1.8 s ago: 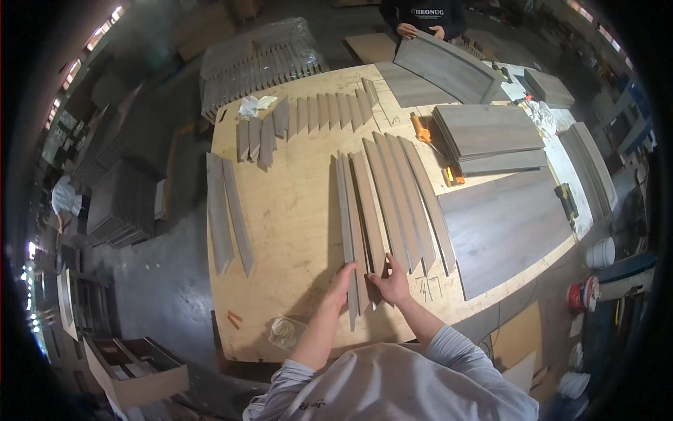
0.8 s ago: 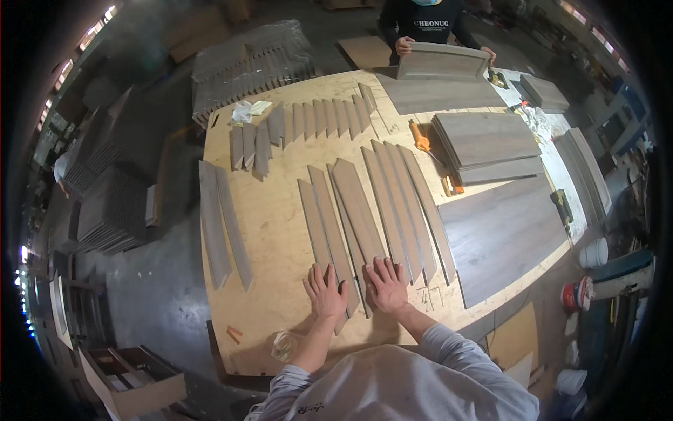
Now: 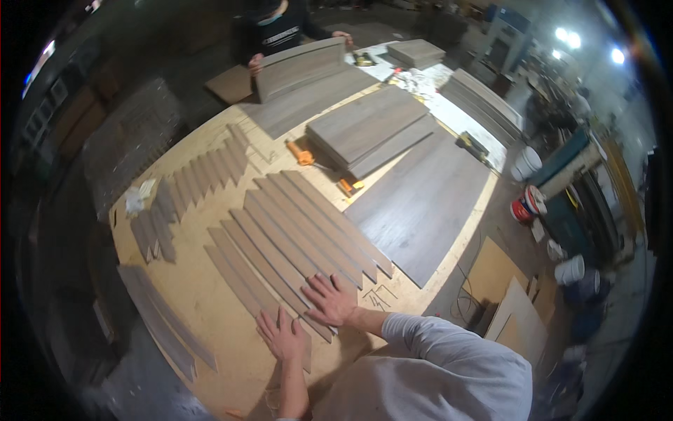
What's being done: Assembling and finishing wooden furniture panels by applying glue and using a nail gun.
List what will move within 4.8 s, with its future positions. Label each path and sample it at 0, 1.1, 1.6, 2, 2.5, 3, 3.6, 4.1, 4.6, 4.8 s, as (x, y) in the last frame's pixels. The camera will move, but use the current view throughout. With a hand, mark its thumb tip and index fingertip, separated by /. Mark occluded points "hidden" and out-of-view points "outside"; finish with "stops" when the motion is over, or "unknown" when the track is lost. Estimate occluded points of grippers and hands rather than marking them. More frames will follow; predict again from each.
pale yellow glue bag: (278, 402) (278, 402) (278, 402) (278, 406) (288, 361) (351, 303) (407, 228) (338, 193) (252, 125) (242, 126)
long mitered wooden strip: (250, 301) (255, 290) (232, 260) stops
long mitered wooden strip: (270, 281) (275, 266) stops
long mitered wooden strip: (281, 268) (290, 254) stops
long mitered wooden strip: (292, 256) (300, 243) stops
left hand: (299, 322)/(284, 309) (296, 313)/(272, 303) (343, 387)/(341, 386) (305, 410)/(286, 414) (299, 355)/(293, 343) (358, 322)/(341, 301) (243, 334)/(232, 332) (233, 295)/(221, 289) (233, 285)/(222, 276) (234, 286)/(223, 280)
right hand: (312, 308)/(310, 285) (317, 301)/(315, 276) (305, 366)/(290, 358) (289, 395)/(283, 391) (298, 359)/(286, 341) (339, 319)/(331, 292) (405, 222)/(391, 229) (340, 190)/(332, 195) (245, 125)/(249, 127) (237, 124)/(243, 122)

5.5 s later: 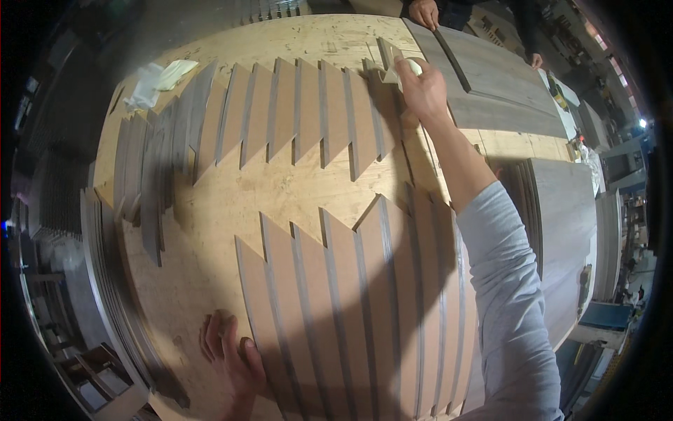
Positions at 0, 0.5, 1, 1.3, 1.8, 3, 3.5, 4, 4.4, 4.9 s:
pale yellow glue bag: (404, 69) (416, 119) (387, 70) (375, 67) (389, 110) (353, 57) (360, 95) (373, 113) (342, 56) (332, 68)
right hand: (398, 60)/(404, 64) (411, 110)/(411, 112) (384, 60)/(390, 61) (370, 56)/(380, 54) (384, 97)/(391, 103) (345, 46)/(362, 51) (353, 78)/(369, 85) (364, 99)/(370, 104) (334, 46)/(351, 54) (327, 55)/(344, 61)

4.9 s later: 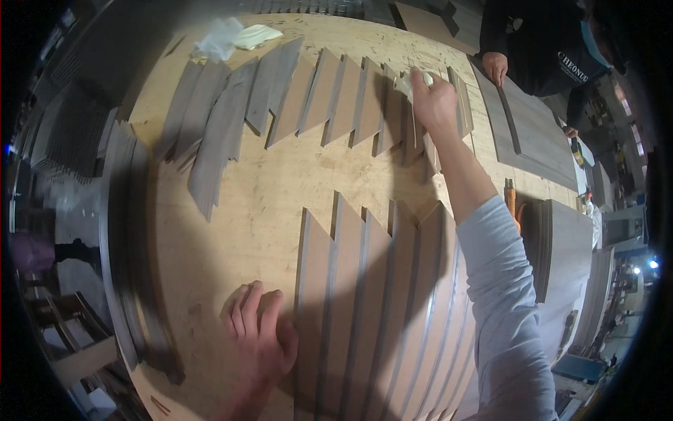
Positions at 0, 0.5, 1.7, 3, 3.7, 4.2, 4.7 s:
pale yellow glue bag: (414, 82) (410, 127) (418, 315) (430, 205) (396, 61) (398, 103) (407, 100)
left hand: (282, 325)/(275, 298) (284, 321)/(274, 298) (363, 175)/(374, 145) (313, 199)/(299, 175) (319, 199)/(303, 177) stops
right hand: (413, 69)/(420, 79) (409, 113)/(414, 122) (430, 296)/(420, 299) (448, 181)/(427, 179) (390, 49)/(406, 56) (392, 88)/(403, 98) (401, 83)/(401, 98)

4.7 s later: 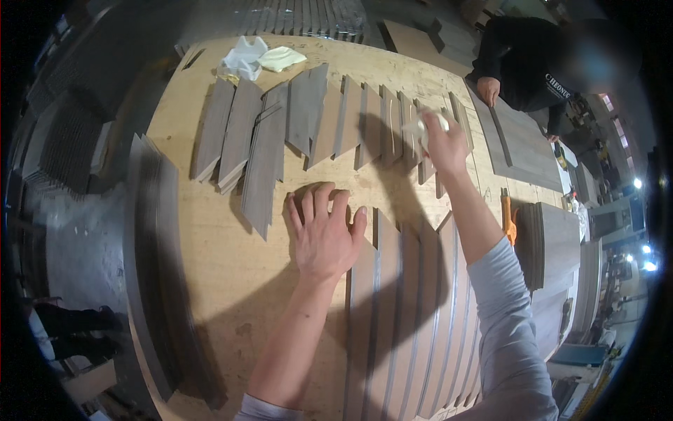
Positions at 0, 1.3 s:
pale yellow glue bag: (427, 126) (395, 145)
right hand: (424, 112)/(420, 124) (392, 132)/(399, 136)

